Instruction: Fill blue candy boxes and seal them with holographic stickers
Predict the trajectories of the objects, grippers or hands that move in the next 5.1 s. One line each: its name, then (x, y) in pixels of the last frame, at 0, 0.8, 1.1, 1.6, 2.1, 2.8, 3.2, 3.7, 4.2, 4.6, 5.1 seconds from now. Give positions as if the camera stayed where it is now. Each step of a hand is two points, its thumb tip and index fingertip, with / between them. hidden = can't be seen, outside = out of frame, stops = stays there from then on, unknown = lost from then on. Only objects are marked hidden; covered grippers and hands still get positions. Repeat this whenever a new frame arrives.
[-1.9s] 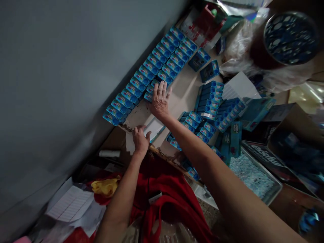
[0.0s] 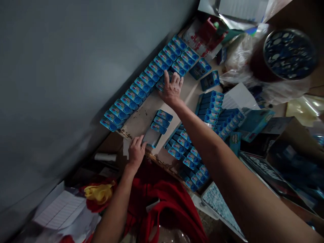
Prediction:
teal cardboard display tray: (155, 134) (155, 134) (154, 139) hidden hidden hidden (156, 131) (157, 128) hidden hidden hidden
teal cardboard display tray: (235, 143) (235, 143) (235, 143) (235, 143) (235, 143) (235, 143) (237, 138) (243, 140) (232, 101) (168, 105) (149, 125)
teal cardboard display tray: (225, 156) (225, 156) (225, 156) (225, 156) (225, 156) (225, 156) (225, 156) (225, 156) (225, 156) (227, 151) (238, 140)
bunch of blue candy boxes: (161, 122) (161, 122) (161, 122) (161, 122) (161, 122) (161, 122) (166, 115) (178, 120) (177, 122) stops
bunch of blue candy boxes: (167, 80) (149, 150) (155, 141) (155, 135) (153, 130) (150, 131) (152, 134) (163, 137) (163, 140) stops
left hand: (145, 141)/(144, 135) (132, 158)/(133, 149) (150, 155)/(148, 142) (151, 140)/(148, 130) (150, 136)/(146, 129) (151, 138)/(146, 129) (163, 128)/(155, 119) (170, 126)/(163, 118) (211, 140)/(193, 112) (150, 119)/(143, 106) (135, 135)/(132, 127)
right hand: (157, 87)/(166, 70) (147, 159)/(149, 142) (151, 149)/(147, 141) (149, 143)/(149, 127) (149, 141)/(149, 125) (144, 147)/(145, 126) (230, 143)/(238, 142) (235, 148)/(242, 151) (214, 118)/(201, 121) (231, 141)/(235, 142) (240, 132)/(246, 135)

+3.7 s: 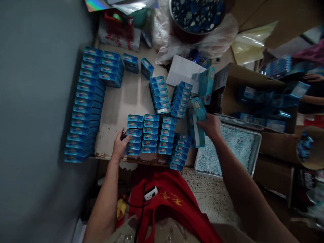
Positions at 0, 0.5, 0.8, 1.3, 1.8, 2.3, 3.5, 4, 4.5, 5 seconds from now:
teal cardboard display tray: (199, 110) (132, 105) (103, 126) (109, 145) (105, 150) (105, 150) (115, 154) (118, 150) stops
teal cardboard display tray: (196, 130) (196, 130) (193, 126) (181, 120) (147, 107) (125, 98) stops
bunch of blue candy boxes: (75, 152) (75, 152) (75, 152) (75, 152) (75, 152) (79, 156) (109, 143) (111, 136) stops
bunch of blue candy boxes: (79, 131) (79, 131) (79, 131) (79, 131) (79, 131) (79, 131) (79, 131) (79, 131) (86, 133) (76, 145)
left hand: (130, 134)/(125, 129) (144, 140)/(124, 122) (100, 143)/(90, 135) (107, 157)/(103, 151) (101, 160)/(98, 158) (72, 150)/(70, 145) (109, 151)/(108, 147) (110, 152)/(111, 149) (79, 122)/(76, 121) (65, 138)/(70, 137)
right hand: (196, 121)/(201, 121) (129, 126)/(128, 129) (188, 118)/(193, 116) (173, 115)/(180, 115) unknown

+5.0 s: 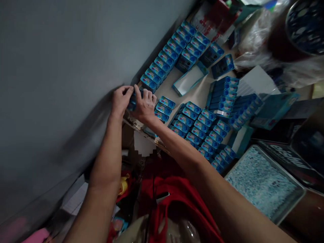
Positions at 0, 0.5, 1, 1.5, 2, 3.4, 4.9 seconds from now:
teal cardboard display tray: (157, 123) (155, 129) (155, 126) (155, 121) hidden hidden hidden
bunch of blue candy boxes: (135, 100) (155, 131) (154, 128) (157, 123) stops
bunch of blue candy boxes: (152, 78) (152, 78) (152, 78) (152, 78) (152, 78) (205, 65) (209, 58)
left hand: (132, 88)/(134, 89) (155, 140)/(151, 126) (153, 136)/(150, 123) (155, 129)/(153, 118) (150, 104)/(145, 99) (182, 93)/(182, 96) (160, 51)/(161, 48)
right hand: (132, 106)/(135, 87) (153, 143)/(151, 133) (153, 137)/(152, 124) (156, 133)/(157, 116) (165, 90)/(166, 85) (206, 66)/(220, 52) (158, 66)/(164, 48)

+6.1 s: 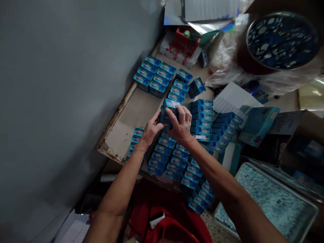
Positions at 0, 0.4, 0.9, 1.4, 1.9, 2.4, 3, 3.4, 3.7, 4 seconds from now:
teal cardboard display tray: (231, 159) (231, 159) (231, 159) (231, 159) (233, 153) (234, 152) (119, 128) (126, 118) (131, 109) (131, 110)
teal cardboard display tray: (259, 126) (259, 126) (259, 126) (259, 126) (259, 126) (259, 126) (276, 117) (194, 123) (195, 115) (195, 115)
bunch of blue candy boxes: (171, 112) (168, 112) (169, 108) (171, 104) (168, 109) stops
right hand: (165, 123)/(166, 109) (165, 119)/(160, 107) (164, 118)/(165, 100) (170, 118)/(172, 98) (225, 162)/(226, 160) (233, 173)/(228, 171) (259, 118)/(279, 128) (192, 135)/(198, 138) (196, 126)/(196, 128) (164, 93)/(167, 87)

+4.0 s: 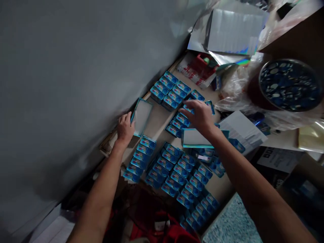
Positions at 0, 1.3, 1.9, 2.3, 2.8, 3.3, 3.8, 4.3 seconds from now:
teal cardboard display tray: (141, 117) (138, 126) (141, 124) stops
teal cardboard display tray: (202, 138) (202, 138) (202, 138) (202, 138) (202, 138) (206, 138) (212, 152) (206, 155)
bunch of blue candy boxes: (161, 88) (147, 106) (147, 108) stops
bunch of blue candy boxes: (175, 97) (175, 97) (175, 97) (175, 97) (172, 95) (222, 111) (227, 138) (220, 140)
left hand: (134, 122)/(131, 113) (130, 127)/(134, 123) (132, 127)/(133, 122) (144, 141)/(143, 134) (181, 138)/(176, 130) (192, 129)/(192, 126) (199, 149)/(200, 146) (194, 154)/(193, 148)
right hand: (178, 110)/(181, 104) (145, 111)/(149, 92) (140, 118)/(144, 97) (163, 102)/(177, 87) (165, 101)/(173, 83) (212, 117)/(246, 88) (223, 146)/(238, 126) (211, 149)/(225, 124)

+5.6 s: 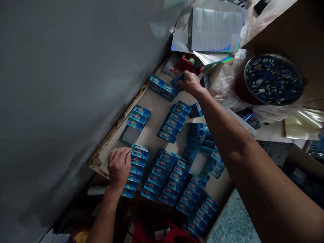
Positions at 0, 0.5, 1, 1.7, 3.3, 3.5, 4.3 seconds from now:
teal cardboard display tray: (132, 133) (132, 133) (132, 133) (132, 133) (122, 137) (126, 141) hidden
bunch of blue candy boxes: (171, 89) (172, 89) (158, 82) (144, 102) (128, 132) (131, 134) (138, 138)
left hand: (130, 152)/(133, 150) (141, 159)/(133, 149) (142, 159)/(135, 149) (111, 155)/(111, 151) (124, 136)/(122, 132) (121, 138)/(118, 133) (156, 168)/(155, 161)
right hand: (176, 81)/(181, 81) (171, 82)/(178, 77) (152, 78)/(162, 69) (138, 114)/(150, 77) (125, 138)/(124, 122) (128, 151)/(127, 131) (191, 214)/(187, 207)

